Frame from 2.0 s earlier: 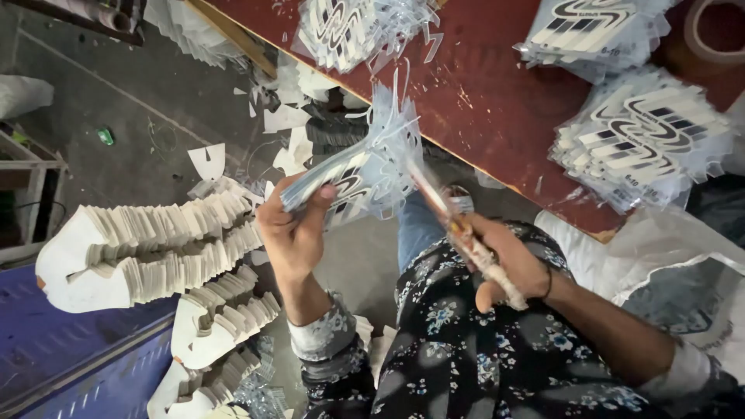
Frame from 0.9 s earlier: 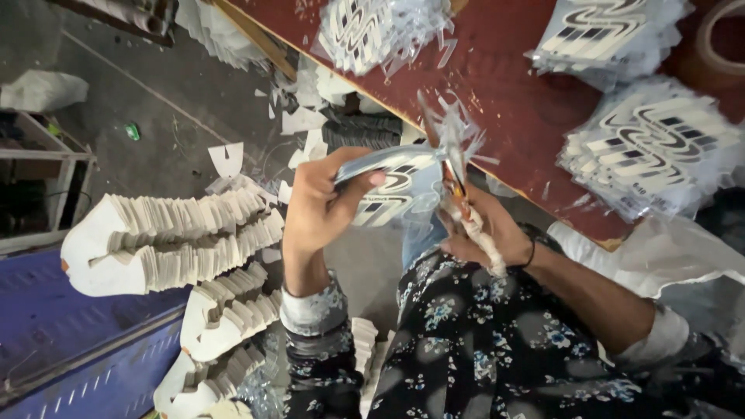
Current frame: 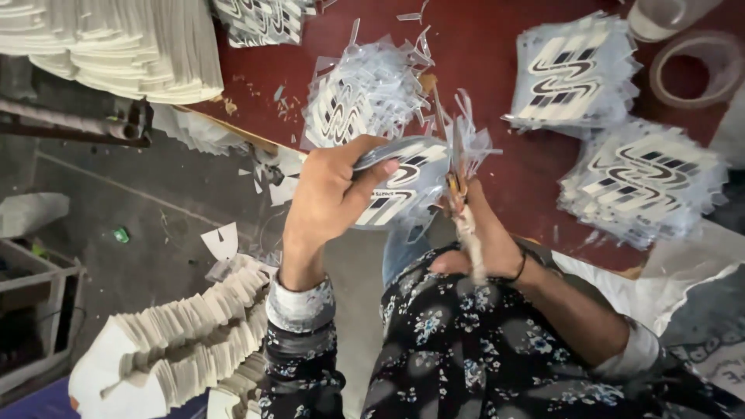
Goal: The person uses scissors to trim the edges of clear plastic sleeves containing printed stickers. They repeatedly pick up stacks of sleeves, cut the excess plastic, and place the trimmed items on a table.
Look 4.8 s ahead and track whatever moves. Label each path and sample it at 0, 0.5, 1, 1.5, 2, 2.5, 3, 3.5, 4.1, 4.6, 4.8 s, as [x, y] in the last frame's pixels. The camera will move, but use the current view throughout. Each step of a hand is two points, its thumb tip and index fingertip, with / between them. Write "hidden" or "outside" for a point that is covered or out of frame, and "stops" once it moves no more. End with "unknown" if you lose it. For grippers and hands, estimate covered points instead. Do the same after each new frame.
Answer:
large scissors with cloth-wrapped handles: [459, 196] [436, 173] [428, 158] [451, 194] [504, 159] [437, 197] [441, 216] [429, 221] [447, 238] [453, 239] [454, 236]
stack of printed clear plastic sleeves: [402, 180] [356, 118] [355, 97] [391, 36] [352, 59] [381, 102] [381, 140] [375, 168] [389, 191] [393, 199] [398, 200]
left hand: [393, 163]/[391, 148] [351, 98]/[353, 83] [346, 77]/[356, 54] [372, 7]/outside [325, 29]/[313, 14] [339, 107]/[341, 66] [358, 124]/[350, 106] [358, 159]/[345, 150] [411, 194]/[389, 175] [423, 202]/[397, 173] [426, 207]/[404, 177]
right hand: [430, 274]/[446, 179] [406, 210]/[406, 183] [399, 195]/[401, 167] [426, 235]/[441, 201] [490, 189]/[461, 207] [431, 263]/[416, 225] [441, 290]/[411, 230] [404, 288]/[434, 194] [439, 293]/[445, 254] [449, 288]/[450, 252] [441, 286]/[437, 243]

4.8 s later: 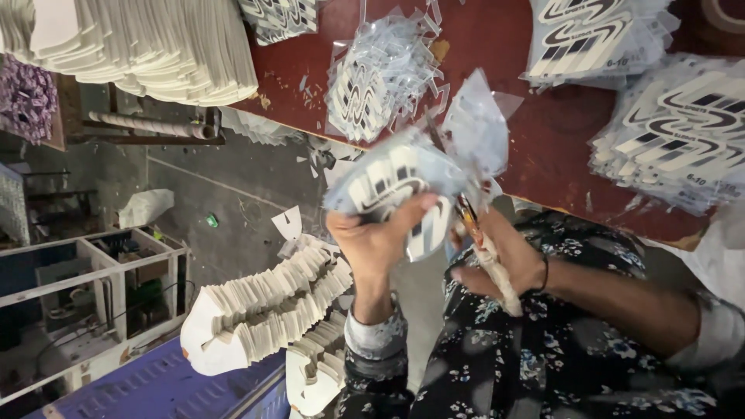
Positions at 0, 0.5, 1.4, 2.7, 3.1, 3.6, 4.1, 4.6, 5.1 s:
large scissors with cloth-wrapped handles: [470, 221] [484, 231] [492, 244] [480, 202] [483, 180] [507, 175] [460, 154] [454, 174] [466, 170]
stack of printed clear plastic sleeves: [396, 192] [397, 195] [418, 206] [396, 171] [404, 141] [325, 13] [332, 63] [315, 75] [344, 78]
left hand: [426, 197]/[400, 169] [437, 203]/[414, 187] [441, 220]/[399, 193] [419, 177]/[371, 149] [426, 150]/[383, 114] [343, 16]/outside [351, 77]/[299, 50] [340, 76]/[282, 65] [365, 80]/[317, 61]
right hand: [457, 273]/[453, 228] [483, 260]/[474, 215] [477, 283]/[463, 250] [485, 238]/[473, 217] [462, 236]/[476, 221] [497, 244]/[493, 220] [459, 248]/[417, 154] [451, 228]/[449, 163] [460, 223]/[447, 164]

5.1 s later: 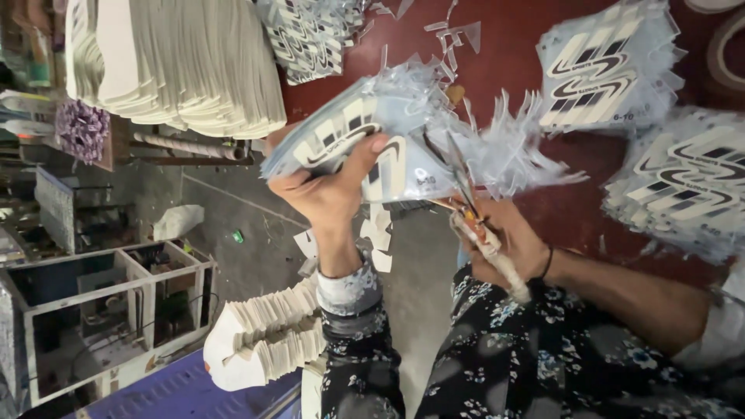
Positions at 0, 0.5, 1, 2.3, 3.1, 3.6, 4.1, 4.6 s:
large scissors with cloth-wrapped handles: [473, 216] [479, 210] [581, 209] [551, 210] [410, 170] stops
stack of printed clear plastic sleeves: [361, 140] [380, 142] [428, 63] [604, 58] stops
stack of printed clear plastic sleeves: hidden hidden hidden hidden hidden [436, 67] [342, 207] [335, 213]
left hand: [380, 138]/[337, 122] [400, 137]/[353, 121] [391, 38]/[394, 25] unknown
right hand: [468, 262]/[456, 205] [477, 264]/[469, 235] [537, 271]/[540, 244] [561, 245]/[590, 239] [384, 167]/[384, 134] [454, 83]/[457, 87] [393, 156]/[390, 134] [490, 102]/[495, 101]

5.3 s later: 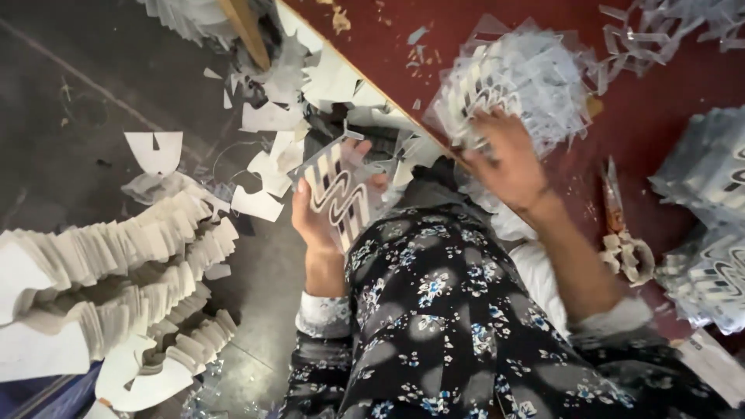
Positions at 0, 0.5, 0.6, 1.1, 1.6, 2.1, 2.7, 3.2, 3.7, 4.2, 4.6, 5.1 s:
stack of printed clear plastic sleeves: [342, 193] [389, 186] [385, 188] [380, 198] [403, 221] [389, 204] [386, 188] [373, 191] [392, 191] [392, 185] [379, 194] [396, 196]
left hand: [300, 181]/[345, 141] [377, 192]/[397, 152] [360, 193]/[383, 166] [355, 206]/[381, 142] [384, 230]/[419, 174] [370, 198]/[397, 154] [376, 189]/[384, 134] [341, 189]/[355, 134] [380, 189]/[377, 133] [370, 188]/[371, 135] [332, 179]/[366, 136] [383, 193]/[390, 137]
right hand: [474, 145]/[485, 118] [430, 194]/[437, 163] [459, 147]/[473, 123] [555, 150]/[550, 138] [413, 268]/[396, 173] [494, 135]/[504, 108] [495, 144]/[487, 143] [470, 139]/[485, 109] [424, 182]/[423, 165] [433, 198]/[430, 185] [463, 133]/[482, 108] [426, 213]/[428, 194]

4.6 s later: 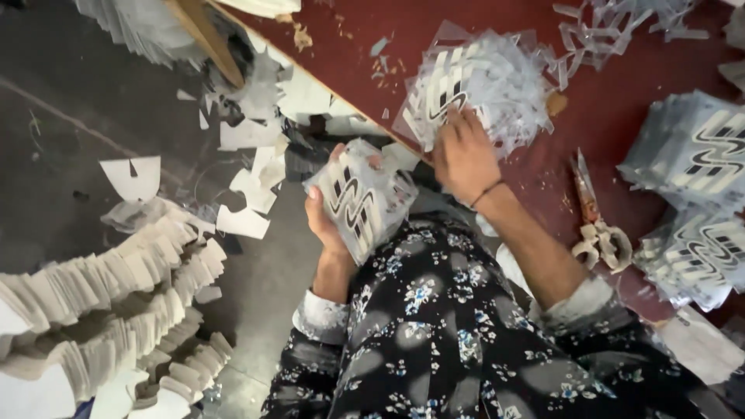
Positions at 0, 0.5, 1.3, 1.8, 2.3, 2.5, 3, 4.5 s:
large scissors with cloth-wrapped handles: [591, 215] [591, 215] [591, 215] [591, 215] [591, 215] [591, 215] hidden [588, 242]
stack of printed clear plastic sleeves: [359, 200] [375, 201] [378, 204] [380, 211] [380, 206] [390, 200] [528, 189] [501, 217]
left hand: [309, 188]/[343, 144] [359, 199]/[367, 143] [351, 200]/[362, 149] [358, 197]/[364, 147] [360, 202]/[357, 145] [383, 210]/[373, 142] [473, 238]/[510, 162] [470, 246]/[473, 221]
right hand: [439, 135]/[455, 110] [404, 215]/[405, 197] [450, 154]/[455, 150] [517, 129]/[514, 122] [460, 159]/[464, 148] [426, 224]/[421, 204] [534, 213]/[537, 204] [572, 248]/[594, 231]

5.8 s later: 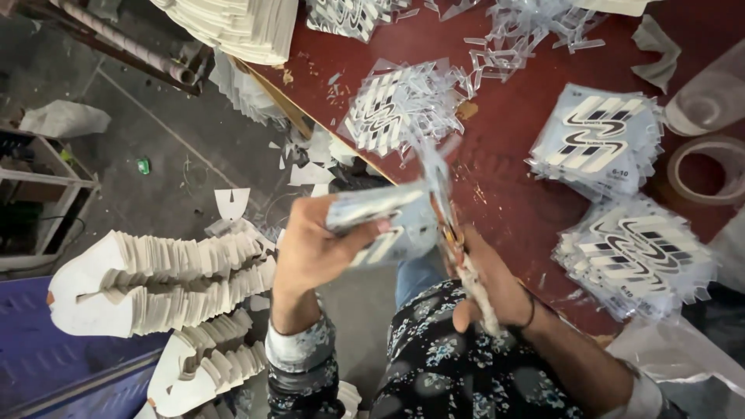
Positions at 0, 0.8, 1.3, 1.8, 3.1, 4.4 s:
large scissors with cloth-wrapped handles: [454, 242] [472, 228] [444, 245] [444, 227] [471, 248] [467, 173]
stack of printed clear plastic sleeves: [387, 221] [410, 209] [383, 155] [408, 189] [432, 215] [421, 81]
left hand: [381, 222]/[382, 199] [409, 202]/[407, 186] [383, 153]/[380, 128] [409, 182]/[402, 169] [424, 216]/[422, 198] [427, 67]/[414, 58]
right hand: [462, 324]/[438, 247] [458, 266]/[460, 252] [444, 319]/[435, 282] [429, 285]/[432, 239] [443, 292]/[445, 248] [447, 220]/[452, 205]

